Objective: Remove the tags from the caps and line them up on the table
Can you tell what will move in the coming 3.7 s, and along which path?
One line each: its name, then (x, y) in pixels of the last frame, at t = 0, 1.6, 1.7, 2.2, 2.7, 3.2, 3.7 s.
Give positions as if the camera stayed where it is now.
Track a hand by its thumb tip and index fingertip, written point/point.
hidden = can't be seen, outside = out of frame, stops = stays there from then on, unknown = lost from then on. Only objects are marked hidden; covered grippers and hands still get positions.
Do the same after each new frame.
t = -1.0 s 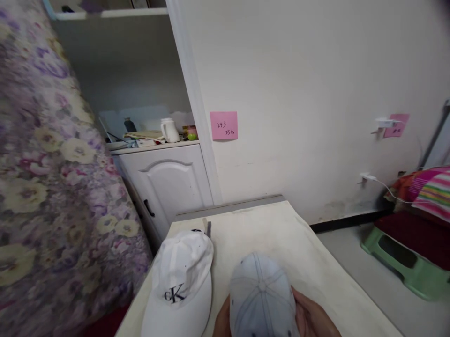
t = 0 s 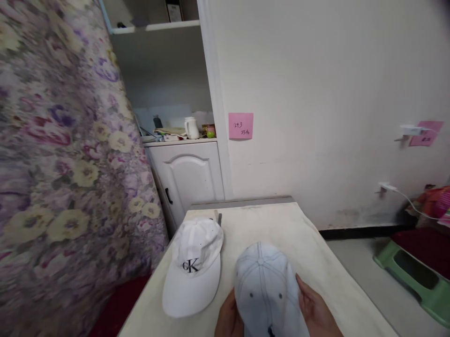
light blue baseball cap: (268, 294) hidden hidden hidden (272, 296) (276, 301) (276, 308)

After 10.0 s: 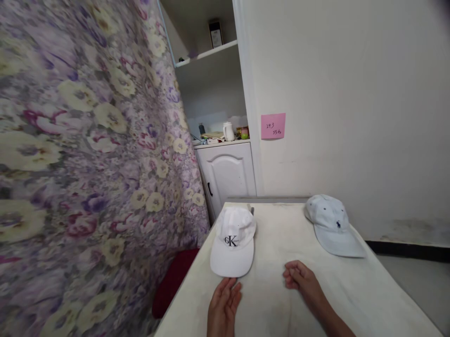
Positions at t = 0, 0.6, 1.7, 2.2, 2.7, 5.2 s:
white CK baseball cap: (233, 241) (233, 231) (290, 268) (294, 278) (294, 278) (301, 291)
left hand: (229, 286)/(228, 279) (226, 253)/(224, 244) (273, 283)/(279, 281) (265, 261)/(271, 257) (261, 255)/(268, 254) unknown
right hand: (285, 266)/(287, 269) (285, 266)/(286, 269) (309, 255)/(298, 255) (315, 254)/(303, 256) (318, 252)/(308, 252) (324, 255)/(316, 254)

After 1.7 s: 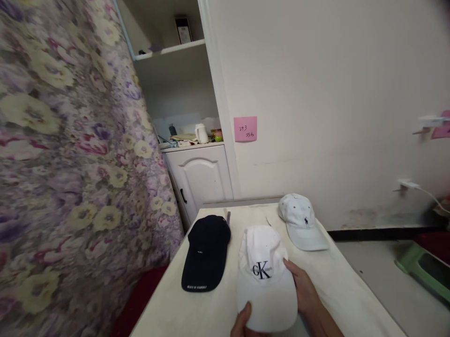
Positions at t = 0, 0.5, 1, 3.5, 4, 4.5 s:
white CK baseball cap: (265, 275) (268, 285) (269, 285) (276, 298) stops
left hand: (248, 296)/(255, 291) (239, 273)/(247, 267) (235, 267)/(244, 263) unknown
right hand: (281, 260)/(270, 261) (286, 258)/(275, 262) (288, 255)/(280, 256) (295, 256)/(288, 257) (301, 274)/(295, 274) (302, 290)/(295, 277)

